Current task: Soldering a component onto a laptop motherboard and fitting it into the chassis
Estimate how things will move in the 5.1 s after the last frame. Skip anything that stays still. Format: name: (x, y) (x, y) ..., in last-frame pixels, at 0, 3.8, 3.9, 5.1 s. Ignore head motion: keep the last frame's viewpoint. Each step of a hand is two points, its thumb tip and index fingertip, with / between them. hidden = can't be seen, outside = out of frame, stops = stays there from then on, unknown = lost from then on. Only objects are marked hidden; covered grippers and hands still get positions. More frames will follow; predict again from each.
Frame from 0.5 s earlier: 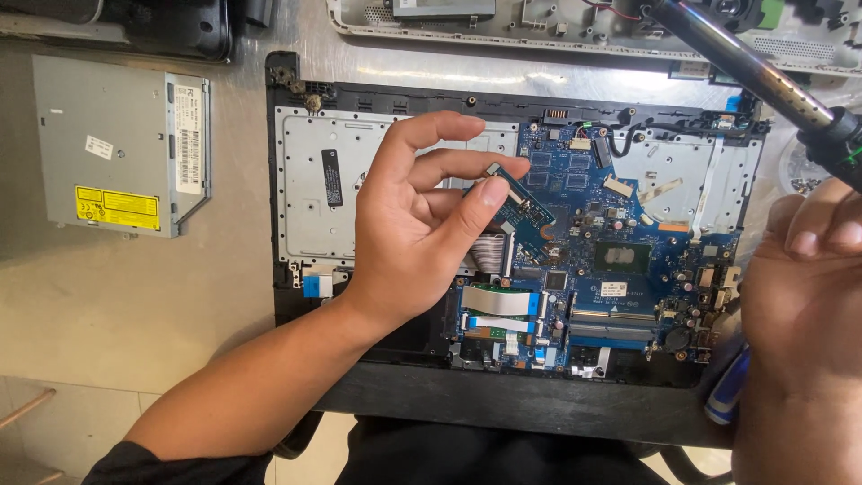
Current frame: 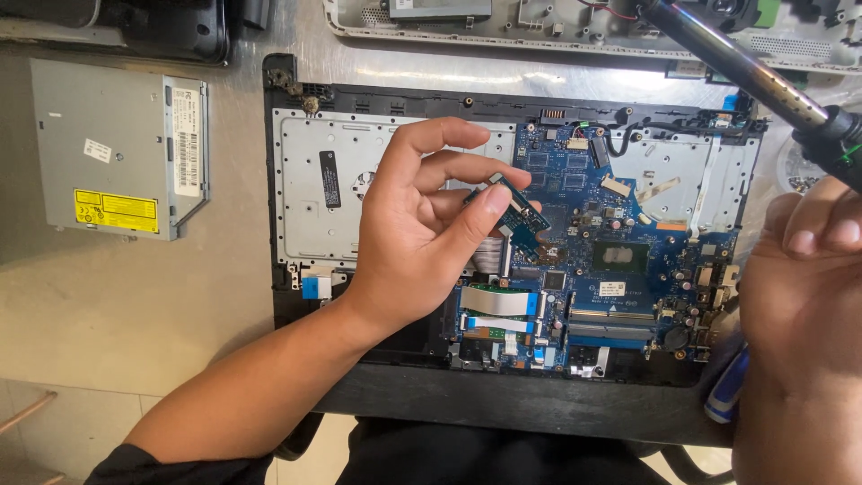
soldering iron with green and black handle: (813, 121) (793, 223) (790, 221) (824, 215)
left hand: (499, 195)/(481, 143) (540, 261)/(542, 162) (539, 261)/(543, 164) (541, 260)/(517, 162)
right hand: outside/(853, 248) outside (858, 217)/(861, 232) outside

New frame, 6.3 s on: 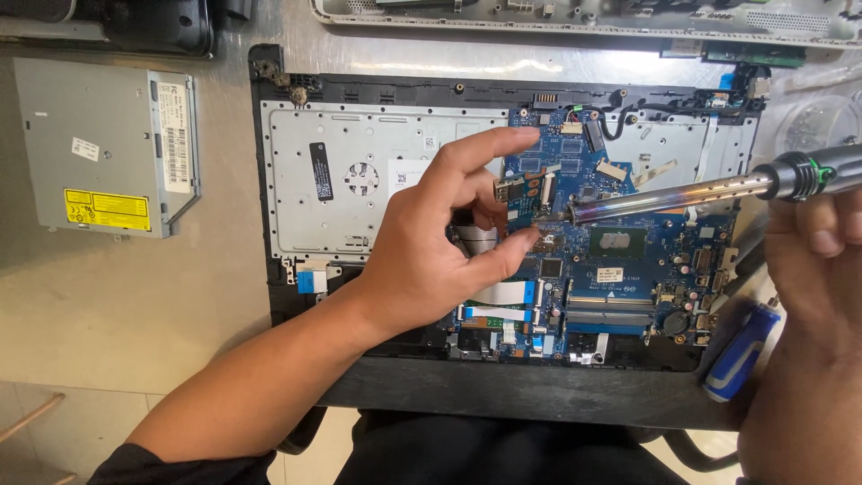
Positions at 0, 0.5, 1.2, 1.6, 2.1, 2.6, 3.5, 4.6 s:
small blue circuit board: (527, 199) (527, 202) (531, 204) (534, 204) (531, 190) (524, 193) (530, 203) (541, 218)
left hand: (533, 244)/(519, 140) (533, 241)/(529, 177) (537, 243)/(538, 178) (539, 243)/(547, 175) (538, 244)/(507, 113) (533, 247)/(523, 137) (531, 254)/(538, 145) (528, 269)/(552, 150)

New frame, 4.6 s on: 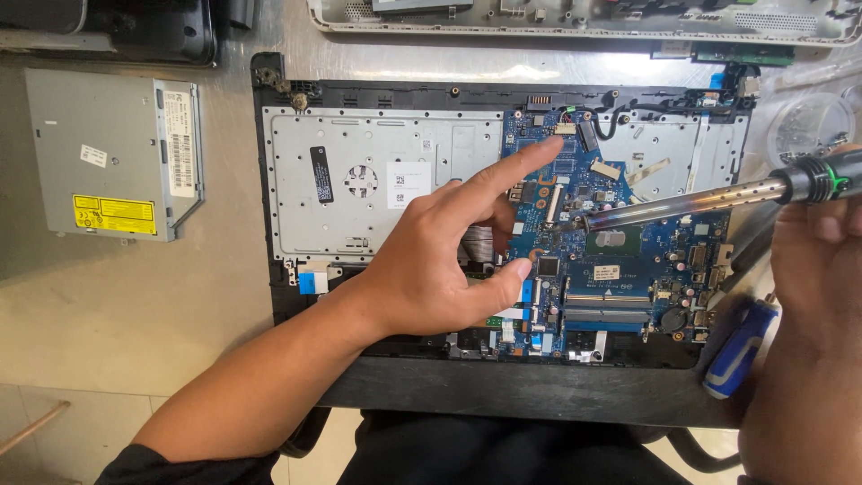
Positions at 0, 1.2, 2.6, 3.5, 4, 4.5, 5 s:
left hand: (524, 266)/(544, 149) (528, 261)/(554, 169) (539, 261)/(568, 185) (538, 269)/(555, 167) stops
right hand: outside outside outside/(854, 227) outside/(860, 226) (860, 164)/(860, 229) outside/(860, 222) (861, 176)/(861, 226)

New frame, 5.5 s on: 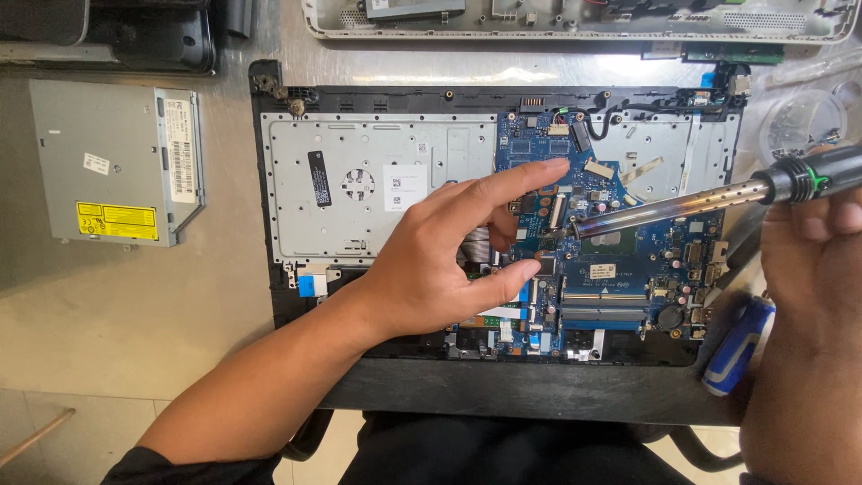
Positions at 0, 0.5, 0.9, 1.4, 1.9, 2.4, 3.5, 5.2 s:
small blue circuit board: (536, 222) (535, 222) (534, 221) (529, 215) (520, 199) (505, 201) (513, 211) (523, 217)
soldering iron with green and black handle: (765, 186) (767, 185) (769, 183) (784, 181) (836, 157) outside hidden hidden
left hand: (532, 269)/(550, 171) (532, 271)/(548, 172) (530, 270)/(547, 172) (526, 263)/(538, 160) (528, 253)/(523, 135) (525, 247)/(512, 145) (531, 261)/(521, 142) (541, 263)/(538, 156)
right hand: (855, 171)/(858, 220) outside/(858, 218) (858, 171)/(859, 218) outside outside outside unknown

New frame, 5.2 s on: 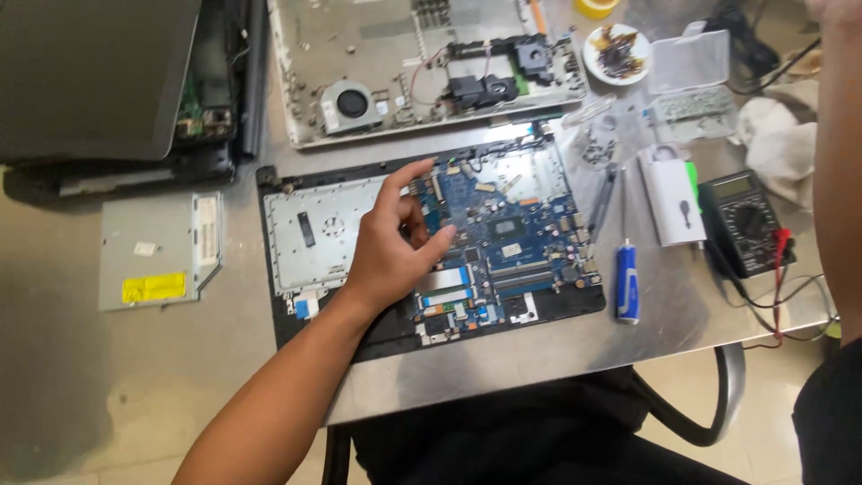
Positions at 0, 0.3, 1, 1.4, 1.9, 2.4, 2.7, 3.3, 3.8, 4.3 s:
small blue circuit board: (428, 202) (440, 212) (457, 227) (460, 215) (463, 219) (465, 218) (473, 221) (477, 220) (482, 228) (472, 235)
left hand: (449, 230)/(425, 165) (454, 241)/(439, 166) (457, 254)/(452, 172) (455, 222)/(452, 204) (464, 232)/(456, 216) (462, 227)/(457, 220) (459, 226)/(447, 215) (453, 223)/(450, 235) (457, 231)/(455, 230) (460, 253)/(434, 236)

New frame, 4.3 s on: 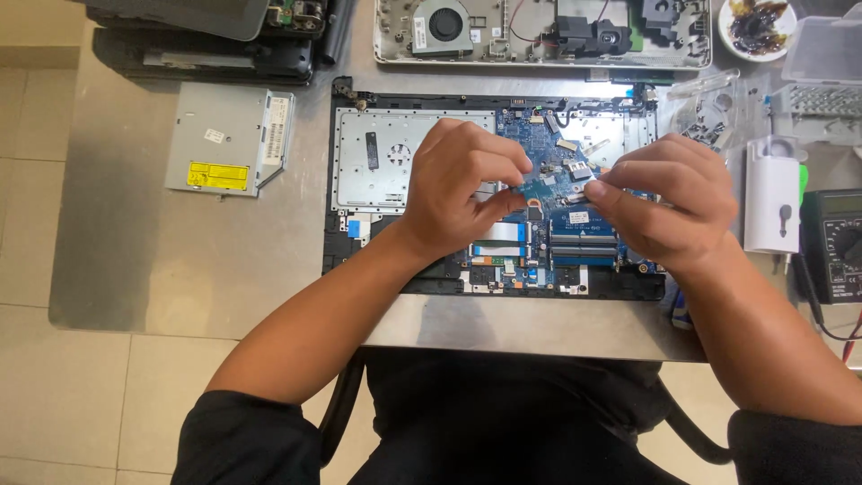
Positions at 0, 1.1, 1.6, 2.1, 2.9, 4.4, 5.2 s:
small blue circuit board: (558, 185) (339, 251) (327, 241) (321, 246) (319, 243) (320, 243) (318, 236)
left hand: (541, 201)/(520, 175) (281, 270)/(281, 247) (320, 280)/(311, 261) (311, 281)/(303, 270) (308, 275)/(295, 242) (304, 268)/(302, 246) (305, 268)/(305, 252)
right hand: (589, 185)/(596, 191) (360, 242)/(359, 237) (349, 217)/(340, 216) (341, 219)/(336, 218) (344, 224)/(336, 219) (342, 218)/(331, 213) (366, 227)/(339, 227)

